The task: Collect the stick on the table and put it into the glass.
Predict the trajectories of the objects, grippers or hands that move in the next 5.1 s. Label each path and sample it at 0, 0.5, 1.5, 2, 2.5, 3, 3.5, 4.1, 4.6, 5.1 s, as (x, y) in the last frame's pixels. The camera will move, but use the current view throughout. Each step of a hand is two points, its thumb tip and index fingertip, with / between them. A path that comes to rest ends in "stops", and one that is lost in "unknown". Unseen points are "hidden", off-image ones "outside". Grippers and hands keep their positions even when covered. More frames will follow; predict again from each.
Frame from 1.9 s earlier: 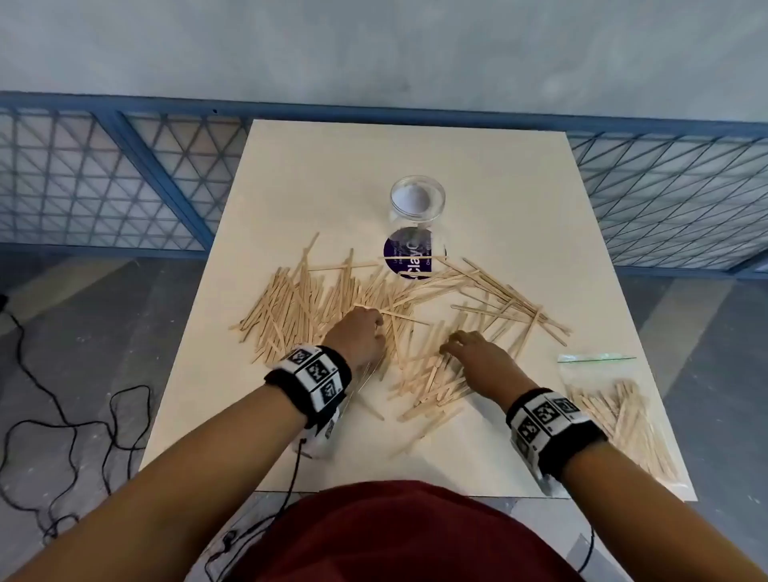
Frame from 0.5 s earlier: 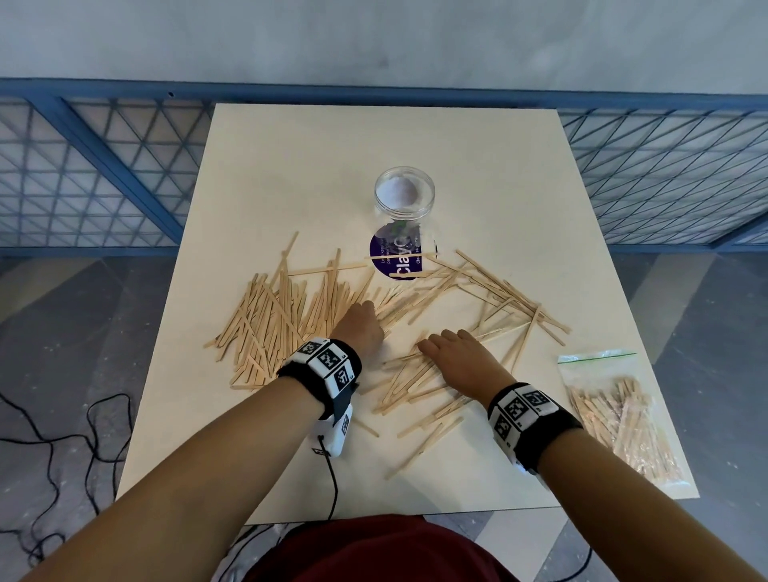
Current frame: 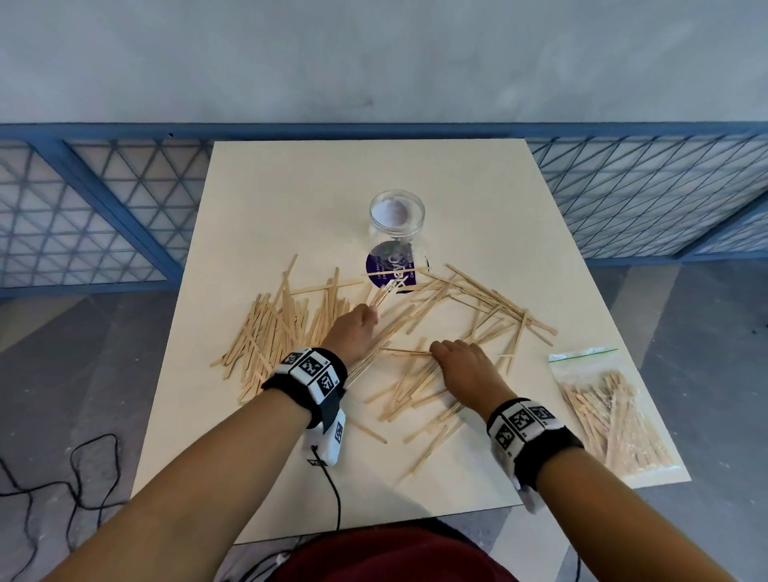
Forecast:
bunch of wooden sticks: (371, 307) (375, 210) (396, 227) (390, 223) stops
bunch of wooden sticks: (425, 353) (475, 214) (403, 220) hidden hidden hidden hidden hidden hidden hidden
bunch of wooden sticks: (496, 301) hidden hidden hidden (483, 302) (470, 309) (464, 305) (451, 302) (448, 295) (445, 285)
left hand: (377, 307)/(375, 322) (378, 206)/(390, 205) (396, 182)/(401, 179) (375, 192)/(382, 185) (428, 320)/(413, 292) (426, 306)/(424, 293) (430, 303)/(425, 300) (423, 307)/(419, 308) (416, 304)/(413, 302) (410, 306)/(407, 305)
right hand: (443, 355)/(432, 354) (470, 221)/(465, 222) (408, 187)/(405, 185) (450, 202)/(441, 186) (474, 327)/(483, 302) (462, 326)/(475, 303) (477, 315)/(473, 312) (469, 315)/(457, 304) (465, 306)/(456, 299) (458, 300)/(447, 293)

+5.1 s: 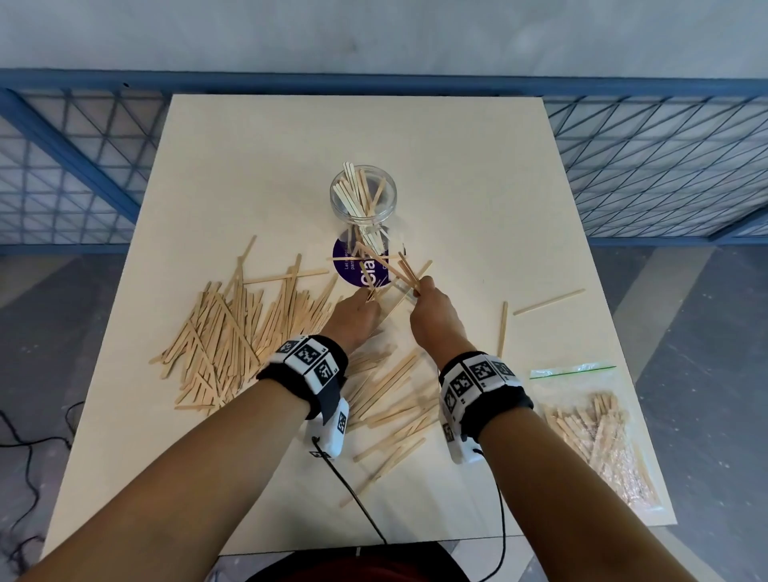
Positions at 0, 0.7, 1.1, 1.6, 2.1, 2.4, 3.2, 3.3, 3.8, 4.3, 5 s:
bunch of wooden sticks: (371, 296) (363, 289) (357, 211) (312, 101) (356, 187) (349, 136) hidden hidden hidden hidden hidden
bunch of wooden sticks: (414, 286) (437, 267) (466, 166) (426, 71) (371, 155) (363, 162) hidden hidden hidden hidden hidden
bunch of wooden sticks: hidden hidden hidden hidden hidden hidden hidden hidden (370, 340) (355, 352) (349, 347)
bunch of wooden sticks: hidden hidden hidden hidden hidden hidden hidden hidden hidden (414, 377) (407, 357)
left hand: (373, 307)/(373, 303) (363, 297)/(374, 309) (352, 215)/(367, 229) (313, 104)/(330, 97) (360, 148)/(365, 137) (351, 119)/(366, 119) (359, 200)/(359, 186) (369, 233)/(369, 219) (374, 368)/(378, 330) (363, 380)/(353, 338) (356, 361)/(349, 336)
right hand: (428, 304)/(418, 293) (438, 282)/(430, 280) (456, 179)/(451, 174) (417, 75)/(410, 68) (368, 162)/(365, 165) (361, 175)/(358, 178) (450, 241)/(450, 219) (472, 265)/(476, 244) (427, 348)/(456, 320) (409, 412)/(420, 330) (431, 367)/(421, 330)

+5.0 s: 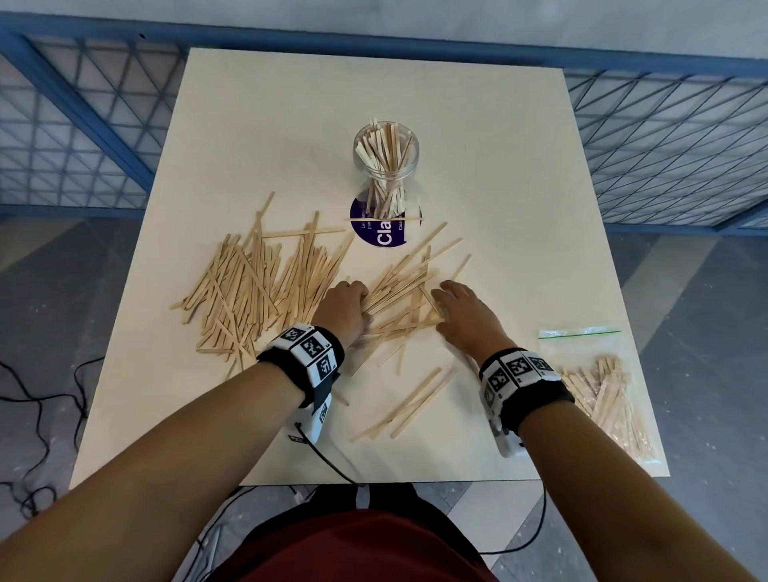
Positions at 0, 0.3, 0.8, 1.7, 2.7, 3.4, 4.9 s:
bunch of wooden sticks: (365, 302) (367, 298) (336, 272) (328, 273) (335, 203) (357, 41) (383, 150)
bunch of wooden sticks: (420, 314) (410, 310) (396, 303) (391, 303) (441, 259) outside (390, 145)
left hand: (371, 315)/(364, 292) (373, 308)/(370, 289) (351, 291)/(354, 293) (324, 270)/(336, 285) (328, 197)/(350, 187) (357, 41)/(375, 35) (381, 132)/(384, 131)
right hand: (443, 324)/(434, 289) (413, 335)/(402, 288) (403, 318)/(393, 278) (409, 310)/(400, 309) (448, 271)/(446, 276) (426, 23)/(414, 28) (401, 141)/(391, 128)

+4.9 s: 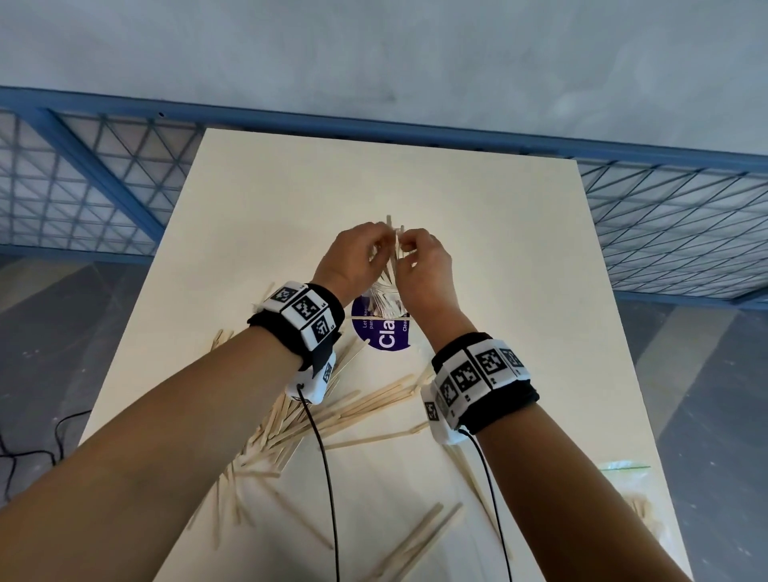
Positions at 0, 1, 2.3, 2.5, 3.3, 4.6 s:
bunch of wooden sticks: hidden (343, 403) (345, 430) (351, 420) (342, 403) (343, 371)
bunch of wooden sticks: hidden (386, 407) (398, 446) (398, 438) (381, 430) (378, 424)
left hand: (388, 245)/(392, 242) (352, 429)/(348, 390) (333, 455)/(341, 419) (359, 443)/(350, 400) (338, 415)/(337, 403) (346, 379)/(340, 378)
right hand: (409, 256)/(399, 240) (384, 430)/(396, 389) (419, 497)/(400, 456) (413, 473)/(401, 427) (395, 450)/(380, 410) (403, 427)/(387, 412)

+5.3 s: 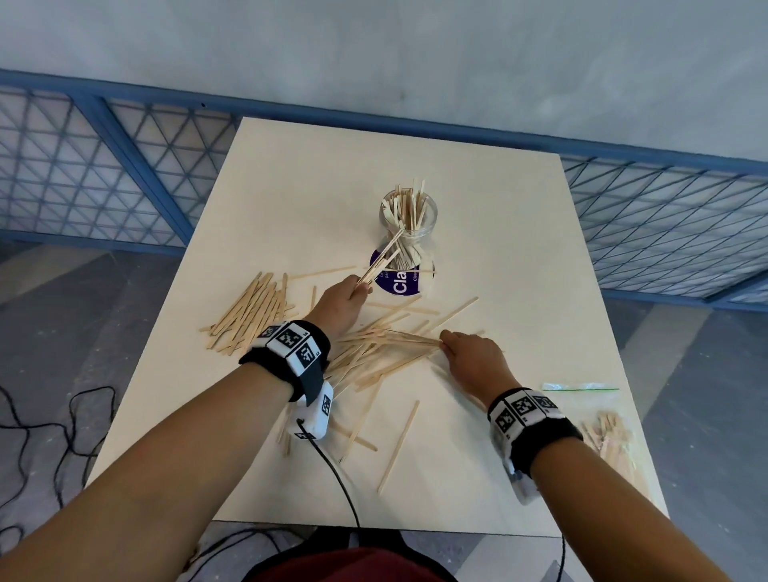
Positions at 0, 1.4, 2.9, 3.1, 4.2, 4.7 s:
bunch of wooden sticks: (370, 274) (366, 149) (415, 212) (412, 208) hidden hidden
bunch of wooden sticks: (420, 341) (471, 159) (430, 170) (432, 171) hidden hidden
left hand: (364, 284)/(366, 293) (363, 143)/(382, 145) (423, 188)/(432, 186) (410, 176)/(411, 151) (395, 196)/(397, 194) (374, 275)/(381, 275)
right hand: (444, 345)/(445, 347) (462, 184)/(455, 189) (420, 175)/(418, 174) (427, 180)/(421, 183) (426, 196)/(428, 184) (427, 288)/(418, 269)

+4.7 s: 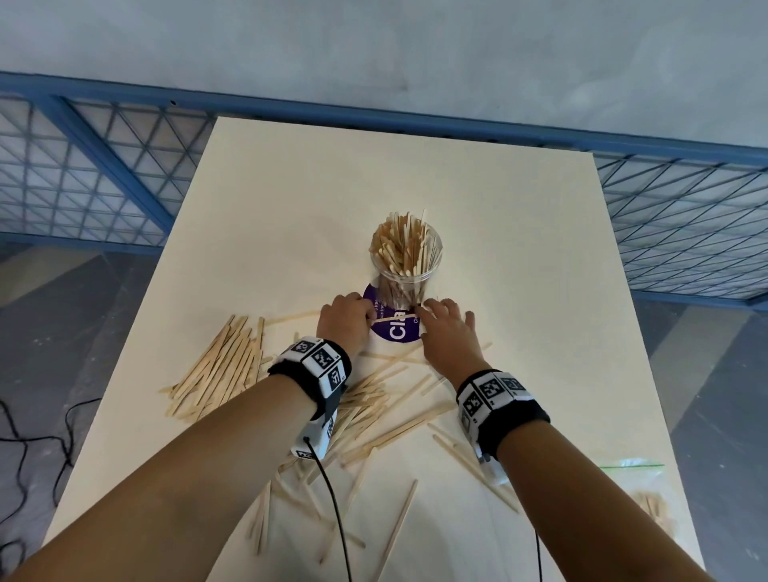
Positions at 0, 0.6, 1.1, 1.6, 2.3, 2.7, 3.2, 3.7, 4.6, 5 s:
bunch of wooden sticks: hidden (376, 399) (347, 422) (365, 421) (376, 424) (372, 408) (373, 383) (386, 345) (343, 170) (392, 216)
bunch of wooden sticks: hidden hidden (441, 428) (454, 446) (454, 459) (446, 443) (452, 437) (427, 398) (474, 202) (419, 233)
left hand: (365, 318)/(375, 315) (380, 409)/(385, 381) (323, 465)/(331, 410) (343, 463)/(350, 413) (372, 435)/(369, 415) (366, 414)/(363, 404) (374, 389)/(373, 385) (386, 357)/(392, 374) (347, 167)/(363, 165) (407, 228)/(411, 212)
right hand: (429, 334)/(419, 308) (407, 400)/(401, 382) (445, 470)/(444, 411) (442, 475)/(430, 423) (469, 461)/(453, 446) (465, 454)/(452, 440) (468, 451)/(451, 438) (438, 408)/(428, 406) (462, 212)/(464, 199) (416, 240)/(406, 239)

